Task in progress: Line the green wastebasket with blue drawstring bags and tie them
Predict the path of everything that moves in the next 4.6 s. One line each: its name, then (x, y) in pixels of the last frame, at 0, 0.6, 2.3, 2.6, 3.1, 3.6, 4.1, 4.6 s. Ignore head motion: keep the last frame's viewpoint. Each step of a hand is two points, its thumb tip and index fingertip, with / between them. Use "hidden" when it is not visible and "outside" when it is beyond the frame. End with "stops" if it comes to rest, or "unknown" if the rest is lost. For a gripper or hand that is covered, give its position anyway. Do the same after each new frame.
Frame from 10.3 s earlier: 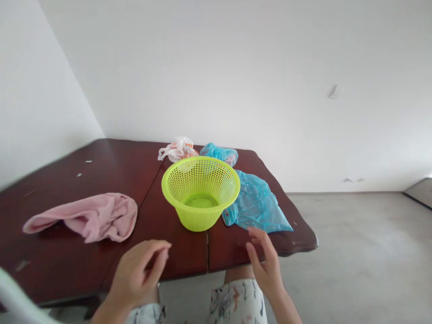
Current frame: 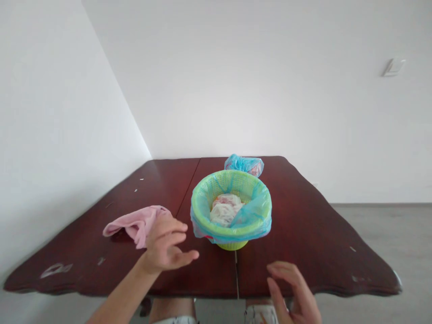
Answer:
blue bag with red drawstring: (233, 212) (230, 212) (229, 239) (222, 230) (224, 242) (233, 235) (224, 214) (236, 230)
left hand: (197, 247)/(185, 239) (203, 236)/(208, 239) (162, 245)/(163, 244) (162, 259)/(168, 253) (168, 248)/(173, 237) unknown
right hand: (270, 277)/(268, 273) (268, 232)/(264, 230) (327, 307)/(310, 280) (256, 248)/(269, 253) (275, 266)/(310, 284) (343, 222)/(331, 233) (322, 202)/(324, 175) (339, 214)/(307, 181)

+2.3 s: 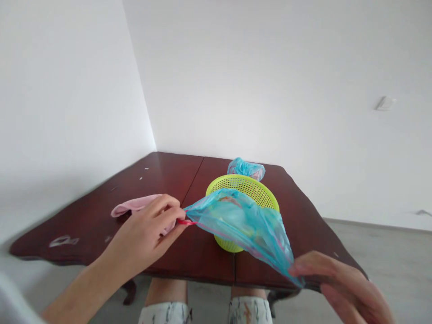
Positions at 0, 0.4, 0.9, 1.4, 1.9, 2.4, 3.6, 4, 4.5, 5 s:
blue bag with red drawstring: (243, 223) (233, 218) (236, 227) (243, 223) (242, 202) (252, 215) (277, 297) (255, 260) (261, 232) (262, 262)
left hand: (185, 223)/(184, 223) (182, 235)/(186, 231) (188, 227)/(189, 220) unknown
right hand: (317, 279)/(305, 260) (260, 237)/(270, 243) (279, 248)/(304, 266) (334, 218)/(325, 226) (321, 201)/(324, 181) (334, 208)/(311, 184) (279, 318)/(272, 304) (277, 234)/(287, 249) (282, 244)/(266, 218) (267, 206)/(254, 207)

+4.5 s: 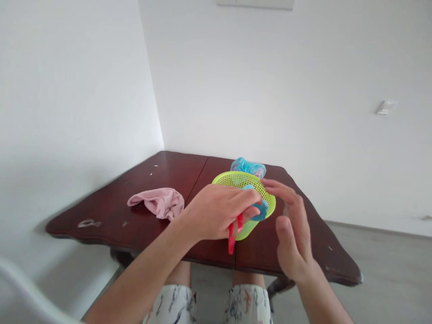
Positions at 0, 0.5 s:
blue bag with red drawstring: (255, 206) (255, 228)
left hand: (258, 207)/(260, 208) (258, 232)/(282, 213)
right hand: (271, 215)/(260, 198) (261, 190)/(252, 194)

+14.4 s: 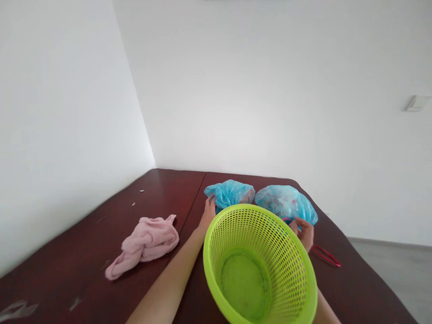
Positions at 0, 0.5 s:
left hand: (226, 211)/(219, 199) (213, 199)/(212, 203)

